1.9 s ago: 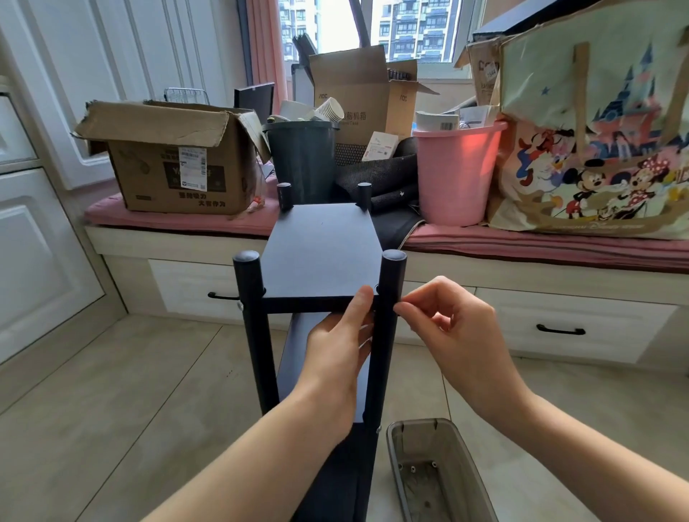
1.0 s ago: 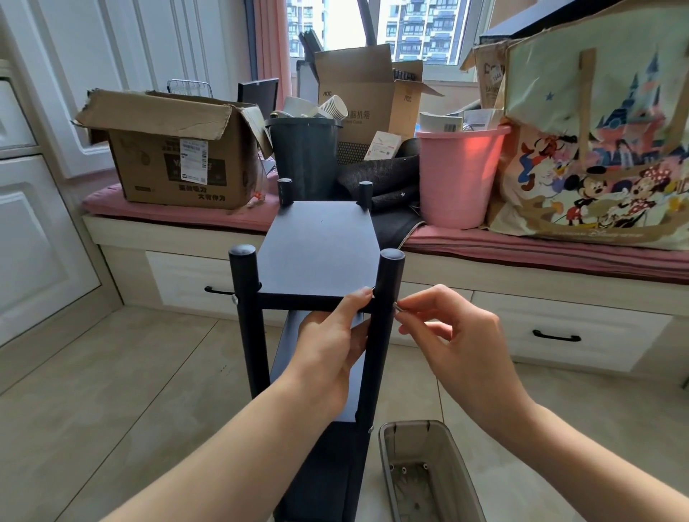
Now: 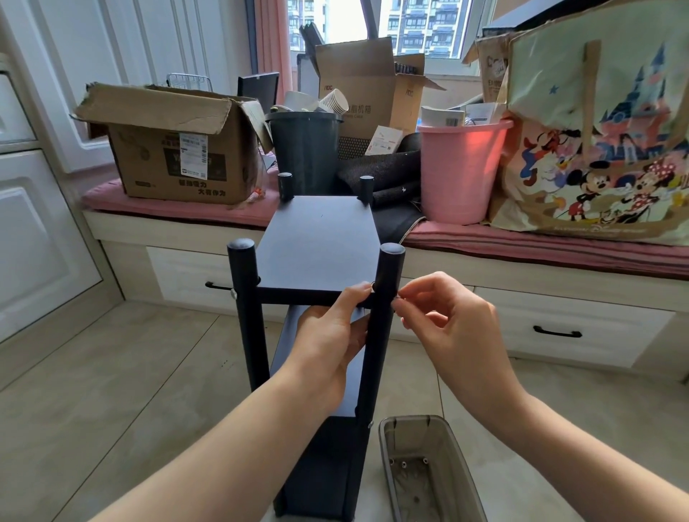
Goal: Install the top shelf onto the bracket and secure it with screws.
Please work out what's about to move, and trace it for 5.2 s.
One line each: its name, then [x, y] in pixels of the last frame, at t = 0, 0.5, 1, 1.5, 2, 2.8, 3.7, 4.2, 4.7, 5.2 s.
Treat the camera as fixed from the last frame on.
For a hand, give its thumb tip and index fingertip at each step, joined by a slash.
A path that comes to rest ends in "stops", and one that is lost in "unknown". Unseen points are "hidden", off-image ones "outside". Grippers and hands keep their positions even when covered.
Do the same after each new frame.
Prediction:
left hand: [367, 285]/[374, 283] [366, 287]/[379, 286] [366, 286]/[373, 283] [365, 285]/[374, 283] [362, 284]/[369, 284] [358, 284]/[363, 285] [359, 284]/[359, 283] stops
right hand: [392, 303]/[398, 297] [393, 305]/[398, 301] [394, 306]/[398, 303] [394, 305]/[397, 303] [392, 309]/[395, 302] [391, 306]/[394, 302] [387, 307]/[393, 299] [391, 310]/[396, 300] [388, 293]/[390, 307] [378, 298]/[388, 305]

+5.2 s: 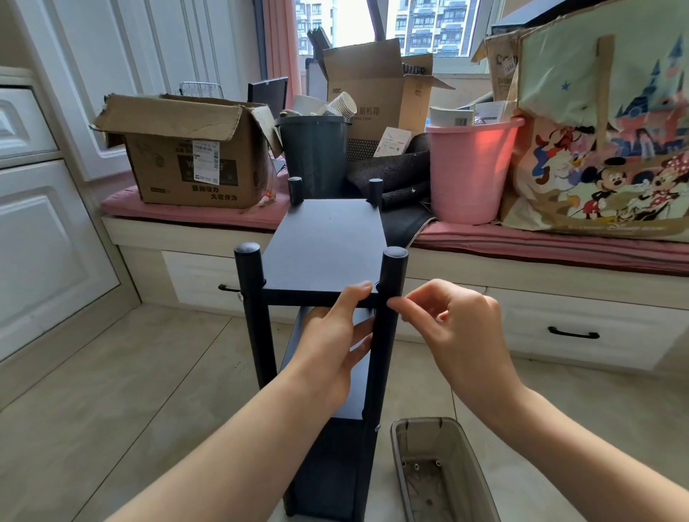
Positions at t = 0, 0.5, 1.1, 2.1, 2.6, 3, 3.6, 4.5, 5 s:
black three-tier shelf rack: [322, 358] [322, 358] [320, 358] [327, 359] [333, 362] [334, 362] [338, 364] [372, 362] [383, 351]
left hand: [368, 285]/[367, 285] [368, 286]/[369, 287] [366, 286]/[367, 286] [375, 294]/[373, 307] [402, 304]/[356, 265] [403, 300]/[373, 275] [401, 294]/[367, 270] [397, 286]/[369, 276] [397, 283]/[366, 276]
right hand: [387, 300]/[397, 307] [393, 305]/[405, 314] [393, 309]/[397, 306] [393, 306]/[388, 279] [407, 267]/[389, 285] [366, 263]/[359, 276] [375, 265]/[360, 285] [425, 468]/[424, 473] [423, 459]/[418, 473]

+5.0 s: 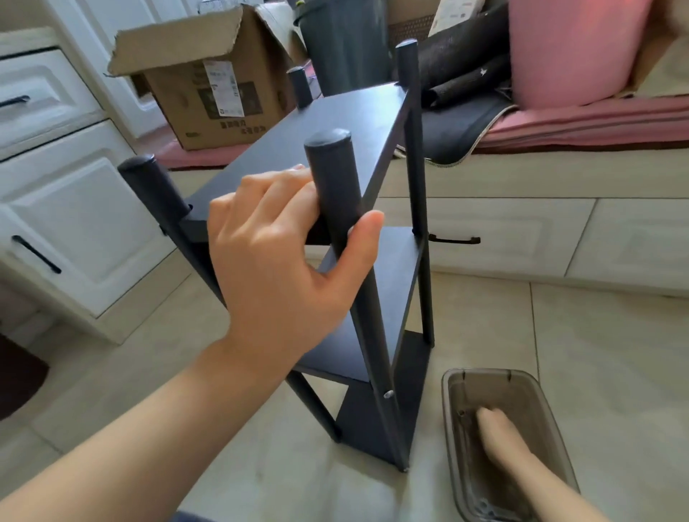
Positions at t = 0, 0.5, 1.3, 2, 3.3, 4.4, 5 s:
black three-tier shelf rack: [355, 307] [364, 308] [311, 343] [236, 318] [197, 374] [229, 373] [228, 370]
small metal nut: hidden [479, 407] [435, 295] hidden hidden hidden hidden
left hand: [364, 196]/[336, 194] [366, 195]/[343, 193] [385, 204]/[354, 198] [214, 179]/[226, 177] [102, 443]/[111, 425] [140, 484]/[137, 438] [141, 475]/[148, 418]
right hand: [484, 413]/[477, 427] [483, 408]/[473, 425] [440, 292]/[425, 299] [292, 224]/[280, 248] [153, 402]/[159, 410] [141, 409]/[146, 415] [140, 393]/[151, 398]

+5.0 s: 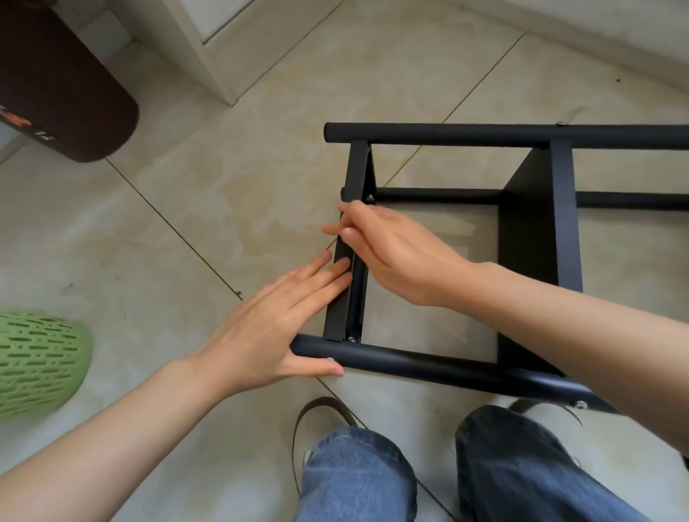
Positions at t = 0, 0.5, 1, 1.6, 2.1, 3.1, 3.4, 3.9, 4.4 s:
black three-tier shelf rack: [540, 250] [537, 239] [537, 241] [543, 240] stops
small metal nut: hidden [382, 253] hidden hidden [362, 313] hidden hidden hidden hidden
left hand: [347, 363]/[343, 267] [351, 360]/[357, 284] [351, 360]/[359, 275] [357, 362]/[367, 289] [360, 362]/[368, 289] [364, 361]/[366, 296] [365, 361]/[367, 297] stops
right hand: [344, 225]/[350, 235] [379, 251]/[385, 255] [345, 338]/[355, 351] [351, 332]/[358, 341] [362, 316]/[362, 318] [348, 329]/[353, 333] [340, 328]/[352, 339] [349, 332]/[355, 336] [347, 325]/[349, 336]

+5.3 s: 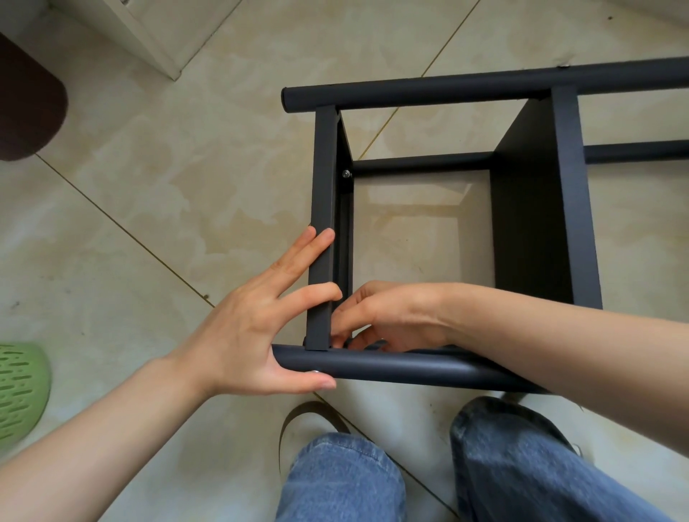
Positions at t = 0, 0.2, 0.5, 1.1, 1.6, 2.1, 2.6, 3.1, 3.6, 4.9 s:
black three-tier shelf rack: [543, 217] [543, 218] [543, 218] [543, 216] [543, 216] [542, 217] [543, 217] [545, 222] [561, 236] outside
left hand: [343, 376]/[343, 295] [343, 374]/[342, 296] [342, 376]/[343, 296] [344, 376]/[343, 296] [343, 375]/[343, 295] [342, 374]/[343, 295] [344, 375]/[346, 296] [342, 379]/[345, 296] [339, 385]/[293, 256] [248, 156]/[220, 205]
right hand: [324, 338]/[329, 350] [325, 339]/[331, 347] [325, 341]/[329, 351] [327, 340]/[333, 349] [328, 338]/[331, 348] [329, 340]/[327, 347] [331, 338]/[334, 344] [327, 334]/[327, 346] [406, 367]/[385, 348] [555, 329]/[487, 277]

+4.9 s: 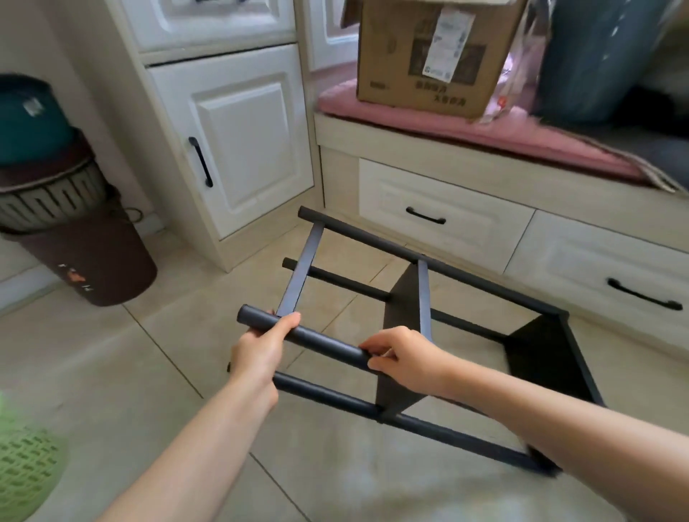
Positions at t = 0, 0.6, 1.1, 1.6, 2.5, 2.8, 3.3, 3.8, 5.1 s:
black three-tier shelf rack: [407, 328] [438, 298] [542, 305] [617, 366] [576, 352] [582, 368] [576, 367] [568, 358] outside
left hand: [296, 309]/[283, 321] [382, 182]/[358, 175] [542, 158]/[552, 122] [524, 209]/[556, 148] [427, 198]/[413, 92] [392, 220]/[443, 64] outside outside outside
right hand: [368, 360]/[356, 350] [431, 307]/[413, 286] [521, 321]/[512, 306] outside outside outside outside outside outside

